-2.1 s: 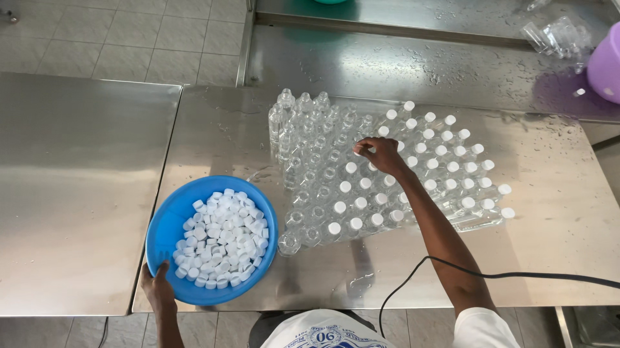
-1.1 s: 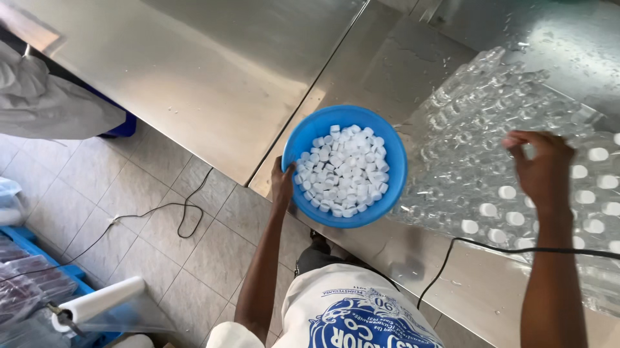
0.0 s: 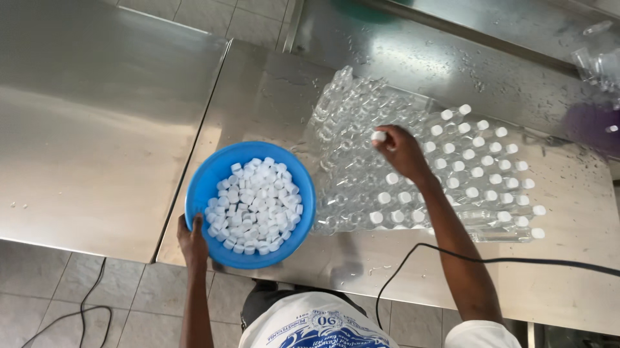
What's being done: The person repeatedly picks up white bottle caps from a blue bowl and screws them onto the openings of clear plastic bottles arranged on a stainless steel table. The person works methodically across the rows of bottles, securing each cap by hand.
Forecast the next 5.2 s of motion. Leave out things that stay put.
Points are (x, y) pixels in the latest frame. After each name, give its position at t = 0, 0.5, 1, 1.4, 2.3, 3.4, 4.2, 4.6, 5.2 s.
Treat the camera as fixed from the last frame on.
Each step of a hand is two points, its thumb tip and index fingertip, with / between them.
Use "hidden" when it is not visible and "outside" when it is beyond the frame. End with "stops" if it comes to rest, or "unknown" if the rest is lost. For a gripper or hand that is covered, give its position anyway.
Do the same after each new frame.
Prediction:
blue plastic bowl of caps: (250, 205) (246, 205) (246, 206) (255, 202) (253, 205) (251, 206) (249, 205) (254, 193) (268, 180)
white bottle cap: (378, 136) (417, 126) (413, 131) stops
white bottle cap: hidden hidden hidden hidden (295, 171) (427, 106) (426, 111) (420, 109) (415, 112)
left hand: (202, 212)/(199, 215) (197, 214)/(196, 211) (196, 215)/(192, 210) (200, 212)/(201, 209) (200, 214)/(200, 211) (202, 211)/(200, 208) (202, 207)/(197, 202) (206, 198)/(203, 196) (217, 171)/(216, 166)
right hand: (372, 144)/(375, 128) (412, 127)/(412, 128) (410, 128)/(407, 129) (406, 123)/(410, 114) (293, 180)/(294, 169) (418, 114)/(420, 98) (417, 113)/(412, 113) (415, 110)/(413, 105) (268, 172)/(263, 164)

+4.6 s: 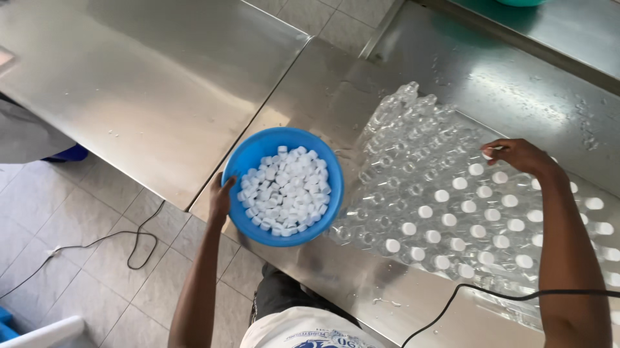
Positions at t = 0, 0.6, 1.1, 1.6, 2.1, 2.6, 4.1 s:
blue plastic bowl of caps: (283, 187) (302, 179) (295, 182) (293, 178) stops
white bottle cap: hidden hidden (329, 171) (364, 254) (362, 249) stops
left hand: (239, 177)/(237, 174) (259, 156)/(261, 151) (260, 154)/(262, 150) (260, 147)/(261, 145) (254, 149)/(255, 147) (255, 146)/(255, 144) (258, 145)/(258, 145)
right hand: (484, 153)/(484, 147) (304, 171)/(302, 162) (321, 177)/(328, 165) (354, 259)/(363, 245) (357, 247)/(360, 242) (361, 250)/(362, 245) (283, 177)/(289, 173)

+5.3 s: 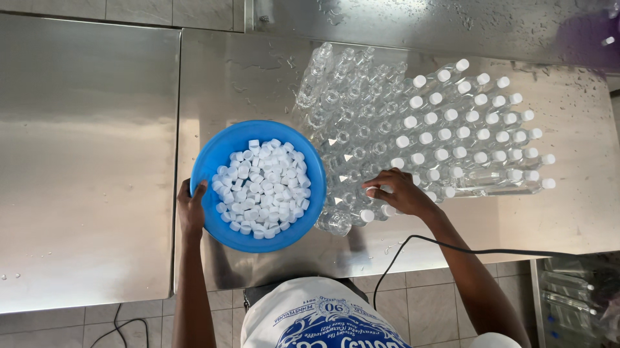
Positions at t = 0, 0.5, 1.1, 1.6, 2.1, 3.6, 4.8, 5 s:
white bottle cap: hidden hidden hidden (320, 169) (380, 167) stops
right hand: (367, 193)/(363, 187) (368, 193)/(365, 186) (242, 199)/(239, 188) (321, 180)/(315, 162) (375, 170)/(373, 161) (246, 190)/(249, 182) (377, 143)/(374, 140) (376, 144)/(373, 140)

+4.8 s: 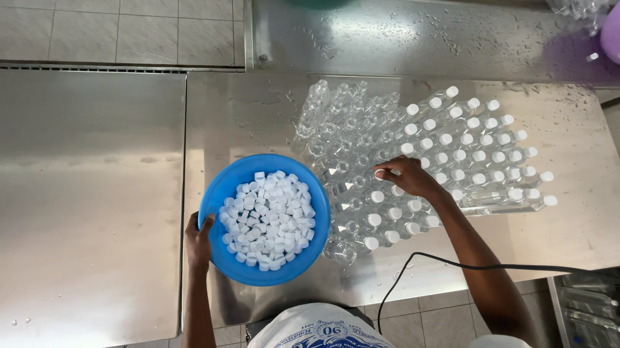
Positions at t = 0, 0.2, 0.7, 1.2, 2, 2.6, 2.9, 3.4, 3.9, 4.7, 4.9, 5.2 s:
white bottle cap: hidden hidden hidden hidden (261, 203) (382, 151) stops
white bottle cap: hidden hidden hidden hidden hidden hidden hidden hidden hidden (296, 191) (328, 171) (394, 132)
right hand: (377, 173)/(374, 170) (376, 174)/(373, 170) (358, 173)/(360, 167) (257, 211)/(254, 194) (263, 205)/(257, 199) (379, 155)/(380, 143) (380, 153)/(379, 149) (393, 157)/(381, 148) (320, 173)/(320, 167) (295, 193)/(292, 186) (327, 172)/(327, 161) (392, 129)/(394, 117)

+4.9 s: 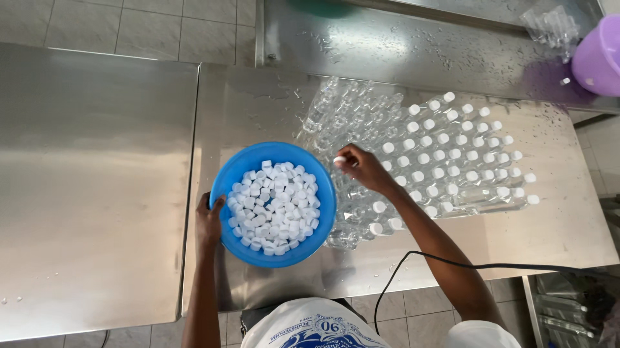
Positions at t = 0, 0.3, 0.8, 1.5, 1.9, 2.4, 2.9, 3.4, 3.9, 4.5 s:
white bottle cap: (340, 161) (399, 130) (393, 130) stops
white bottle cap: hidden hidden hidden hidden hidden hidden (358, 135) (395, 116) stops
right hand: (338, 164)/(337, 154) (397, 128)/(398, 117) (392, 127)/(388, 127) (388, 129)/(384, 130) (351, 136)/(346, 126) (283, 197)/(277, 194) (363, 136)/(354, 128) (397, 115)/(393, 112) (395, 111)/(385, 115) (391, 115)/(385, 113)

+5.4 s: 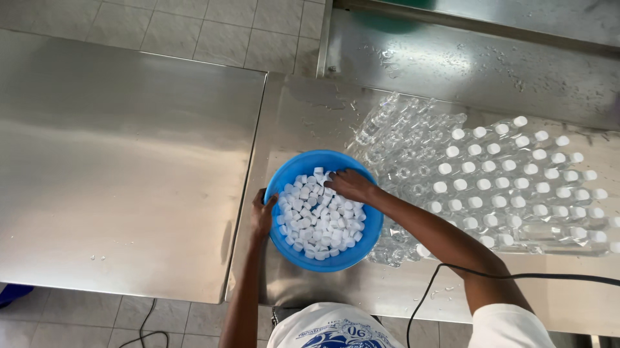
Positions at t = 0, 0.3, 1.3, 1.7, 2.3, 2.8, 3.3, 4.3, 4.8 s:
white bottle cap: hidden (338, 181) (465, 116) (458, 118) (461, 117) (463, 116) (463, 116) hidden hidden
white bottle cap: hidden hidden hidden hidden hidden hidden (388, 143) (438, 120) (434, 117)
right hand: (336, 190)/(327, 184) (337, 182)/(327, 177) (464, 116)/(453, 116) (455, 119)/(449, 118) (441, 115)/(447, 103) (329, 180)/(324, 177) (385, 149)/(381, 136) (434, 117)/(426, 119) (432, 114)/(429, 112)

